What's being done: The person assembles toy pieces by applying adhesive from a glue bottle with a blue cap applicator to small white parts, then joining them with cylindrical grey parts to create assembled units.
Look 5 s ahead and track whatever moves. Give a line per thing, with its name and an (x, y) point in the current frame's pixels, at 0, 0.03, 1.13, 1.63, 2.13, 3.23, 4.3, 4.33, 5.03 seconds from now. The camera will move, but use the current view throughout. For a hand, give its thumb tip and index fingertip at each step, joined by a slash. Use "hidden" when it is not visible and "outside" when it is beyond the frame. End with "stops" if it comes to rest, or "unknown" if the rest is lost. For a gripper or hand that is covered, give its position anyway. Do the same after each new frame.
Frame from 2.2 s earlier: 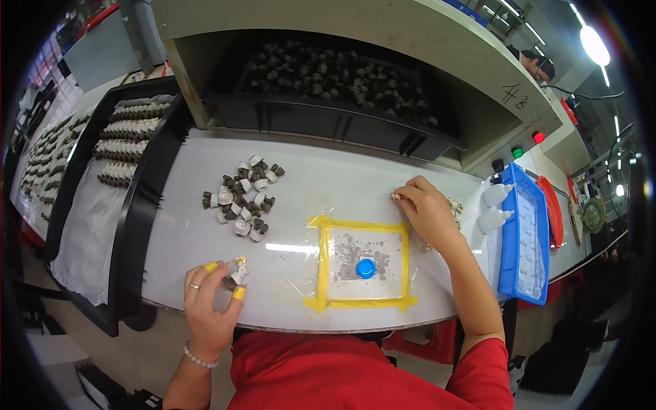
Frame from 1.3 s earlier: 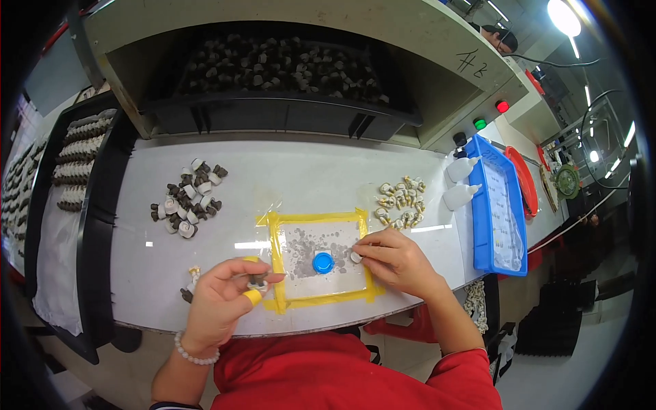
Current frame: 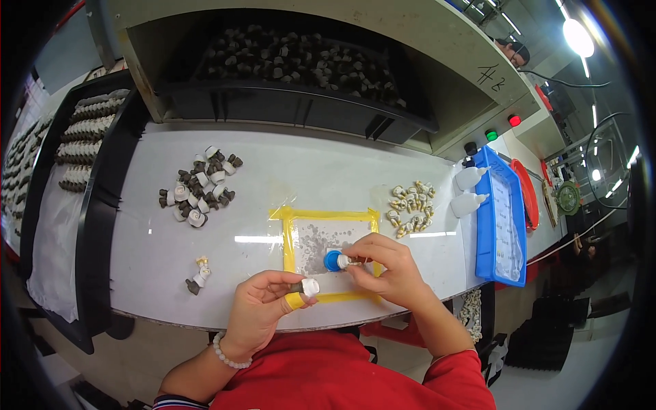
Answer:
grey and white figurine base: (305, 287) (306, 287) (276, 294) (191, 276) stops
white and gold figurine top: (343, 261) (343, 262) (292, 291) (197, 262) hidden (197, 264) stops
grey and white figurine base: hidden hidden hidden hidden hidden (297, 288) (310, 287) (311, 286) (312, 292)
white and gold figurine top: hidden hidden hidden (401, 228) (389, 246) (368, 261) (345, 263) (345, 264) (325, 288)
left hand: (300, 297)/(299, 278) (301, 297)/(299, 278) (263, 303)/(260, 282) (186, 288)/(180, 272) (196, 257)/(181, 233) (302, 303)/(300, 272) (302, 299)/(304, 277) (302, 299)/(304, 277) (304, 301)/(308, 283)
right hand: (352, 271)/(347, 256) (351, 273)/(346, 257) (364, 275)/(358, 261) (398, 238)/(405, 226) (395, 251)/(394, 236) (374, 270)/(373, 256) (350, 274)/(347, 257) (349, 275)/(346, 257) (332, 297)/(324, 280)

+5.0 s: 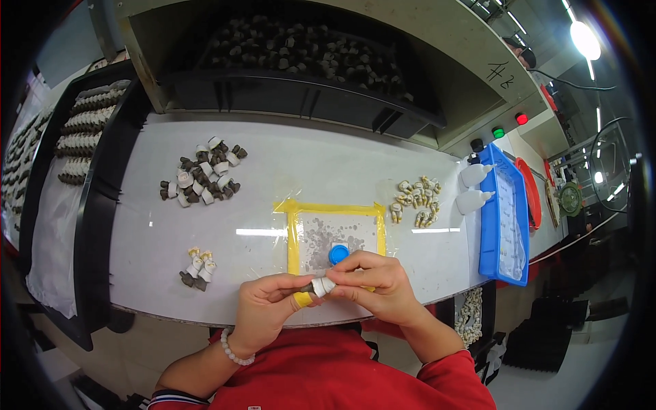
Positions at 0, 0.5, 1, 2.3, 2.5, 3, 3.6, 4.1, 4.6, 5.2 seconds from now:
grey and white figurine base: (315, 287) (197, 267) (181, 274) stops
white and gold figurine top: (328, 283) (207, 249) (185, 256) stops
grey and white figurine base: hidden hidden hidden (185, 215) (181, 215) (295, 287) (315, 284) (281, 291) (159, 261) (172, 270)
white and gold figurine top: hidden (395, 215) (383, 230) (340, 255) (342, 256) (349, 259) (330, 280) (299, 286) (166, 247) (177, 253)
left hand: (306, 297)/(311, 278) (199, 283)/(189, 263) (181, 288)/(178, 269) (180, 230)/(189, 212) (180, 230)/(185, 211) (292, 301)/(295, 269) (307, 295)/(311, 275) (267, 299)/(264, 277) (158, 276)/(152, 256) (160, 254)/(157, 230)
right hand: (336, 292)/(328, 275) (395, 230)/(395, 219) (390, 239)/(389, 224) (350, 264)/(343, 252) (351, 264)/(343, 253) (355, 269)/(350, 252) (338, 291)/(331, 272) (367, 254)/(362, 241) (399, 225)/(395, 207) (378, 261)/(380, 249)

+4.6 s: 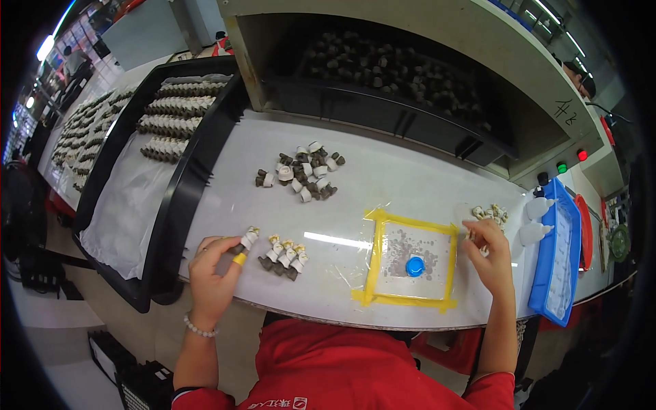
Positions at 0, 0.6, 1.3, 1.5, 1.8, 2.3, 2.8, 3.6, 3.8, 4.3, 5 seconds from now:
grey and white figurine base: (243, 245) (259, 255) (259, 255) (259, 255) (259, 255) (259, 255) (259, 255) (259, 255) (259, 255) (259, 255) hidden
white and gold figurine top: (252, 234) (266, 241) (266, 241) (266, 241) (266, 241) (266, 241) (266, 241) (266, 241) (266, 241) (266, 241) hidden
grey and white figurine base: hidden (262, 178) (333, 262) (377, 292) (387, 289) (391, 285) (392, 290) (268, 248) (234, 247) (248, 249) hidden
white and gold figurine top: hidden (447, 276) (440, 274) (421, 270) (415, 267) (419, 273) (409, 287) (278, 232) (242, 235) (255, 236) hidden
left hand: (236, 258)/(235, 240) (246, 239)/(248, 216) (327, 276)/(331, 244) (370, 306)/(375, 281) (381, 305)/(385, 281) (383, 297)/(387, 278) (382, 299)/(388, 281) (265, 264)/(261, 246) (232, 256)/(229, 242) (237, 261)/(242, 244) (287, 278)/(261, 241)
right hand: (468, 247)/(468, 230) (444, 279)/(448, 267) (443, 283)/(444, 268) (427, 277)/(427, 263) (422, 275)/(419, 264) (423, 281)/(421, 266) (415, 294)/(412, 277) (422, 297)/(422, 275) (412, 299)/(410, 281) (351, 304)/(342, 285) (329, 294)/(311, 272)

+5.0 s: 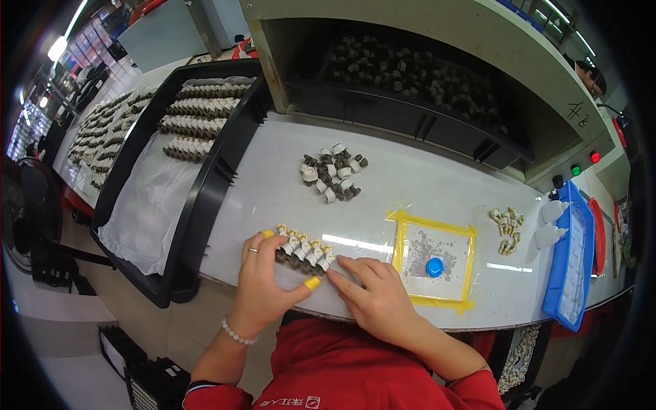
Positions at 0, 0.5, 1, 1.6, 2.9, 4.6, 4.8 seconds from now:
row of assembled figurines: (303, 252) (307, 254) (305, 250) (299, 248) (157, 144) stops
left hand: (309, 279)/(283, 242) (327, 280)/(302, 248) (322, 276)/(299, 244) (312, 274)/(292, 241) (161, 157)/(152, 146) (163, 149)/(157, 145) (166, 147)/(160, 145)
right hand: (350, 295)/(333, 273) (357, 294)/(337, 274) (352, 292)/(331, 270) (470, 293)/(469, 279) (493, 286)/(494, 277) stops

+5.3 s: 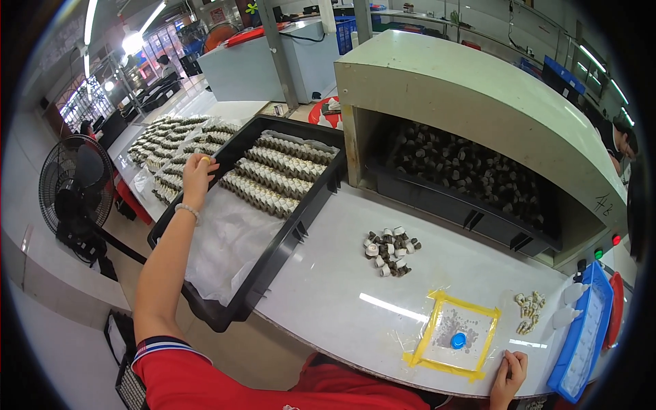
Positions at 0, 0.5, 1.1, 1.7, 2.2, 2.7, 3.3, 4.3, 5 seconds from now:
left hand: (205, 158)/(210, 157) (341, 310)/(349, 292) (408, 255)/(409, 220) (396, 292)/(397, 254) (345, 317)/(337, 289) (336, 316)/(329, 294) (339, 379)/(345, 375) outside (418, 167)/(420, 182)

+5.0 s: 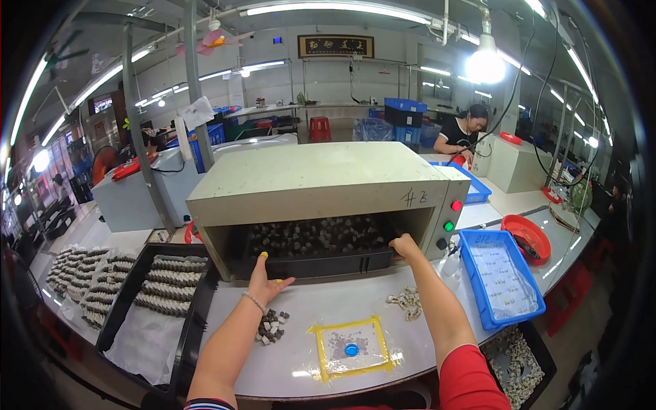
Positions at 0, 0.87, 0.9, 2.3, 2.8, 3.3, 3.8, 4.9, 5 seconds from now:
white plastic glue bottle: (451, 282) (451, 282) (451, 282) (453, 285) (425, 321) (384, 347) (378, 343) (441, 316) (450, 308)
left hand: (265, 251)/(276, 262) (265, 279)/(272, 275) (265, 277)/(271, 273) (290, 341)/(283, 314) (257, 319)/(255, 309) (265, 320)/(263, 312) (266, 323)/(264, 316) stops
right hand: (387, 244)/(391, 243) (397, 261)/(395, 236) (396, 262)/(394, 237) (451, 288)/(467, 277) (419, 322)/(420, 313) (383, 357)/(387, 344) (385, 350)/(390, 340) (438, 318)/(439, 306) (447, 308)/(450, 296)

